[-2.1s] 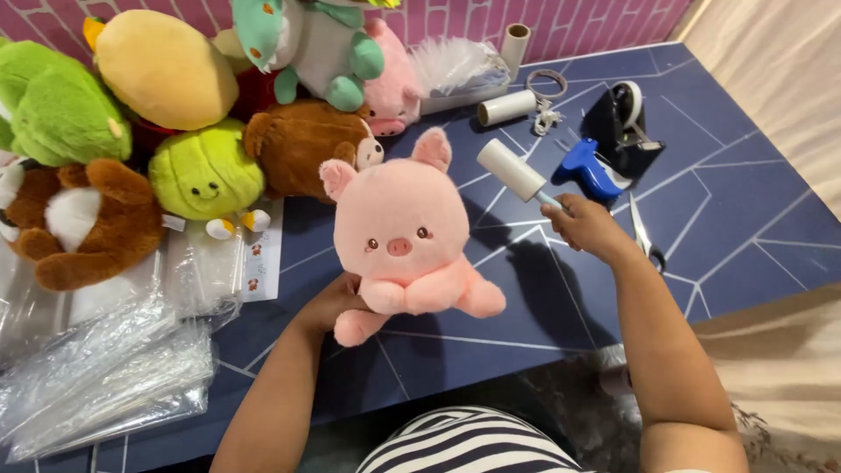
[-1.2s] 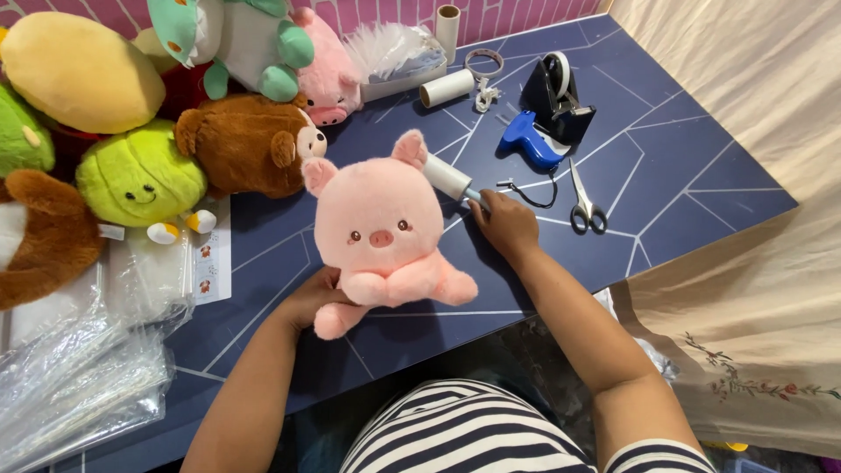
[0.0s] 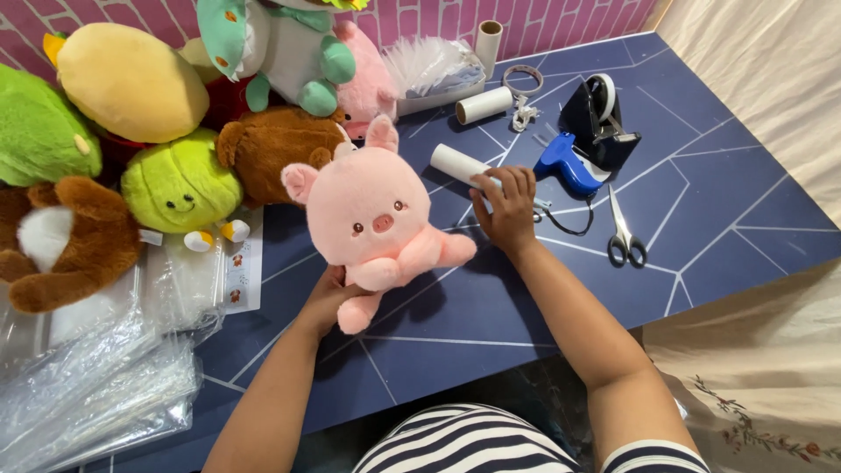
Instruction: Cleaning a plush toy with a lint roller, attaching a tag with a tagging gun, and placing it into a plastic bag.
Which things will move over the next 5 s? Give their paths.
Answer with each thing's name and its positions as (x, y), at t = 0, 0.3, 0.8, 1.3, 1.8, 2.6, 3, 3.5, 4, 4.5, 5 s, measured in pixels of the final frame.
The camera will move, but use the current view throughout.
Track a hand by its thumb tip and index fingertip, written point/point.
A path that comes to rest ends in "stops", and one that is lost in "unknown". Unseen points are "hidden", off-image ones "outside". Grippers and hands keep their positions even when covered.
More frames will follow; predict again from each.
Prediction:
pink pig plush toy: (376, 226) (353, 221) (346, 223) (343, 229) (349, 230) (370, 230) (359, 233) (364, 237) (380, 246) stops
small light blue paper tag: hidden hidden hidden hidden hidden (409, 149) (392, 188) (396, 183) (391, 165) (394, 175) (401, 187)
left hand: (377, 288)/(360, 247) (362, 275)/(352, 250) (355, 273)/(356, 266) (352, 283)/(351, 273) (354, 286)/(352, 271) (374, 285)/(358, 256) (361, 305)/(326, 284) (367, 139)/(365, 134) (368, 159)/(378, 134) (377, 172)/(376, 144) (381, 181)/(378, 153)
right hand: (473, 190)/(472, 174) (454, 288)/(421, 295) (464, 273)/(447, 326) (424, 220)/(425, 262) (455, 79)/(452, 66) (419, 158)/(416, 168) (402, 206)/(391, 208) (408, 202)/(399, 206) (402, 182)/(395, 188) (426, 172)/(406, 161) (395, 167)/(380, 163)

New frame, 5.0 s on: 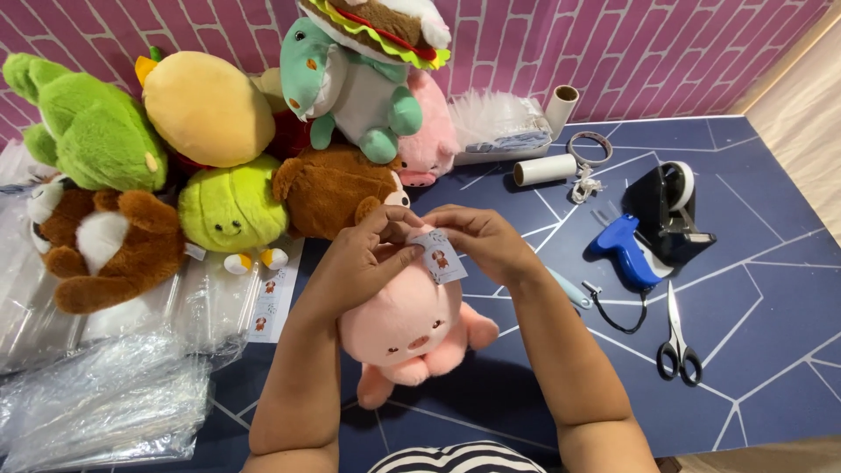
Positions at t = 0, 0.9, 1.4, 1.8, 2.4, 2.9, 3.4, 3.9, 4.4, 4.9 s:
pink pig plush toy: (409, 322) (411, 320) (410, 319) (404, 314) (405, 309) (399, 308) (400, 307) (399, 306) (404, 305) (407, 306)
small light blue paper tag: (439, 256) (440, 263) (438, 259) (436, 250) (428, 233) (414, 234) stops
left hand: (419, 251)/(422, 221) (422, 259)/(431, 254) (421, 253)/(427, 248) (414, 246)/(418, 241) (406, 225)/(406, 221) (413, 216)/(411, 201) (416, 222)/(401, 201) (407, 219)/(403, 209) (405, 217)/(401, 213) (402, 216)/(394, 202)
right hand: (437, 230)/(422, 223) (440, 232)/(434, 233) (446, 215)/(439, 215) (602, 164)/(595, 128) (432, 228)/(438, 222) (432, 224)/(411, 220) (413, 220)/(408, 210) (409, 221)/(424, 195) (415, 221)/(426, 203) (651, 231)/(659, 228)

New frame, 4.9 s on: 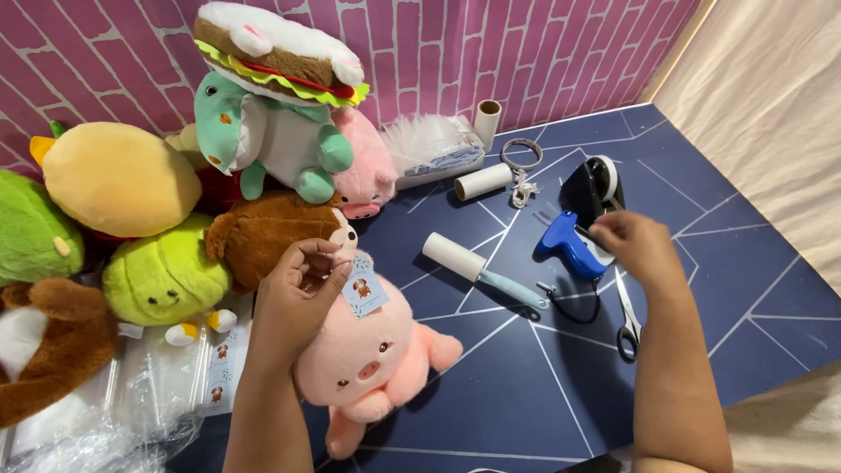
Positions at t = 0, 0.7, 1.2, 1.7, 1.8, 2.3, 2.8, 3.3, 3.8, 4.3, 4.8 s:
pink pig plush toy: (365, 357) (358, 363) (352, 368) (355, 369) (355, 369) (357, 366) (358, 366) (358, 363) stops
blue tagging gun: (572, 246) (543, 233) (406, 292) (405, 295) (406, 294) (401, 299) (396, 300) (397, 296) (401, 290) stops
right hand: (589, 232)/(597, 227) (525, 249)/(540, 205) (390, 300)/(386, 295) (393, 303)/(391, 303) (394, 303)/(392, 303) (398, 308)/(393, 299) (395, 312)/(393, 282) (395, 311)/(392, 274) (398, 303)/(399, 290) (397, 287)/(397, 288) (393, 285)/(398, 292)

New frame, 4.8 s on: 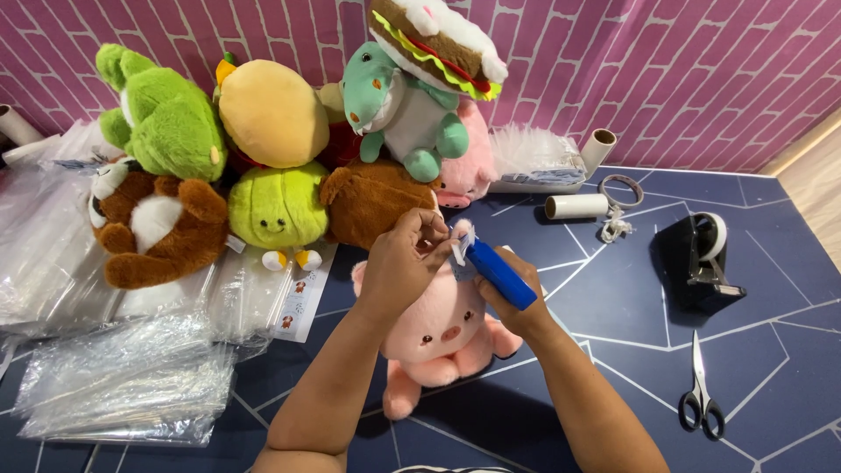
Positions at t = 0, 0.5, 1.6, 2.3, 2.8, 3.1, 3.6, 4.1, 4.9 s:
pink pig plush toy: (438, 326) (438, 324) (431, 315) (441, 327) (442, 335) (442, 338) (442, 325) (436, 316) (423, 300)
small light blue paper tag: (463, 265) (462, 264) (443, 252) (469, 268) (483, 278) (480, 262) (475, 284) stops
blue tagging gun: (499, 275) (496, 273) (568, 269) (601, 263) (605, 270) stops
left hand: (454, 243)/(440, 232) (453, 243)/(436, 233) (432, 241)/(431, 230) (462, 254)/(456, 230) (472, 270)/(462, 233) (469, 251)/(465, 240) (422, 261)/(377, 216) (402, 356)/(402, 325) (187, 366)/(171, 336)
right hand: (480, 272)/(481, 280) (478, 272)/(478, 281) (535, 282)/(513, 285) (588, 282)/(619, 261) (499, 267)/(490, 247) (462, 274)/(472, 247) (471, 280)/(496, 239) (464, 355)/(476, 280) (431, 338)/(443, 287)

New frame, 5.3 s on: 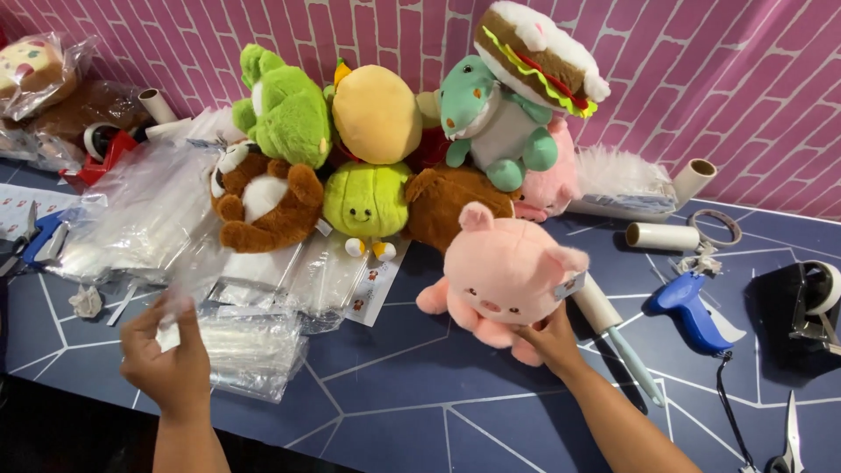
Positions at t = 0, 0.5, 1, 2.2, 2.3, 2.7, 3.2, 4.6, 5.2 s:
pink pig plush toy: (502, 282) (503, 285) (503, 285) (503, 285) (503, 285) (503, 285) (503, 285) (711, 226) (632, 237)
small light blue paper tag: (569, 285) (569, 285) (569, 285) (569, 285) (569, 285) (569, 285) (569, 285) (794, 309) (713, 298)
clear plastic bag: (193, 279) (348, 333) (463, 374) (404, 343) (394, 344) (391, 344) (415, 391) (494, 391) (492, 405)
left hand: (188, 302)/(171, 305) (298, 288)/(337, 275) (441, 330)/(451, 292) (271, 321)/(265, 309) (252, 324)/(248, 299) (253, 324)/(256, 317) (450, 344)/(435, 293) (460, 283)/(450, 262) (485, 292)/(478, 267)
right hand: (510, 323)/(538, 276) (531, 333)/(602, 281) (465, 388)/(485, 333) (527, 338)/(537, 332) (531, 336)/(545, 330) (519, 341)/(519, 330) (481, 386)/(487, 356) (679, 240)/(629, 215) (597, 262)/(574, 245)

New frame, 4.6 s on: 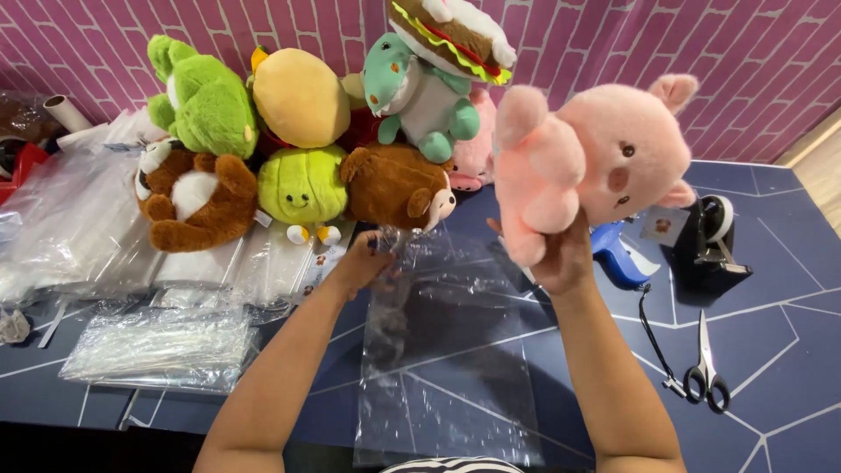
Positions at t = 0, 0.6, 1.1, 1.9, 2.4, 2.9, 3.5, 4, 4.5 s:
pink pig plush toy: (594, 164) (542, 187) (536, 181) (466, 211) (468, 227) (474, 221) (475, 226) stops
small light blue paper tag: (662, 226) (614, 232) (620, 242) (552, 187) (542, 203) (537, 193) hidden hidden hidden
clear plastic bag: (447, 352) (446, 365) (451, 357) (442, 361) (456, 367) (463, 367) (473, 370) stops
left hand: (403, 256)/(392, 238) (429, 262)/(420, 240) (450, 283)/(444, 280) (432, 266)/(424, 259) (424, 275)/(364, 213) (416, 265)/(412, 241) (424, 285)/(412, 276) (432, 271)/(421, 224) (429, 285)/(428, 250)
right hand: (573, 182)/(535, 167) (517, 216)/(497, 204) (495, 230)/(484, 216) (483, 234)/(468, 234) (483, 259)/(477, 256) (504, 226)/(493, 232) (520, 218)/(494, 232) (515, 218)/(489, 240) (509, 242)/(496, 244)

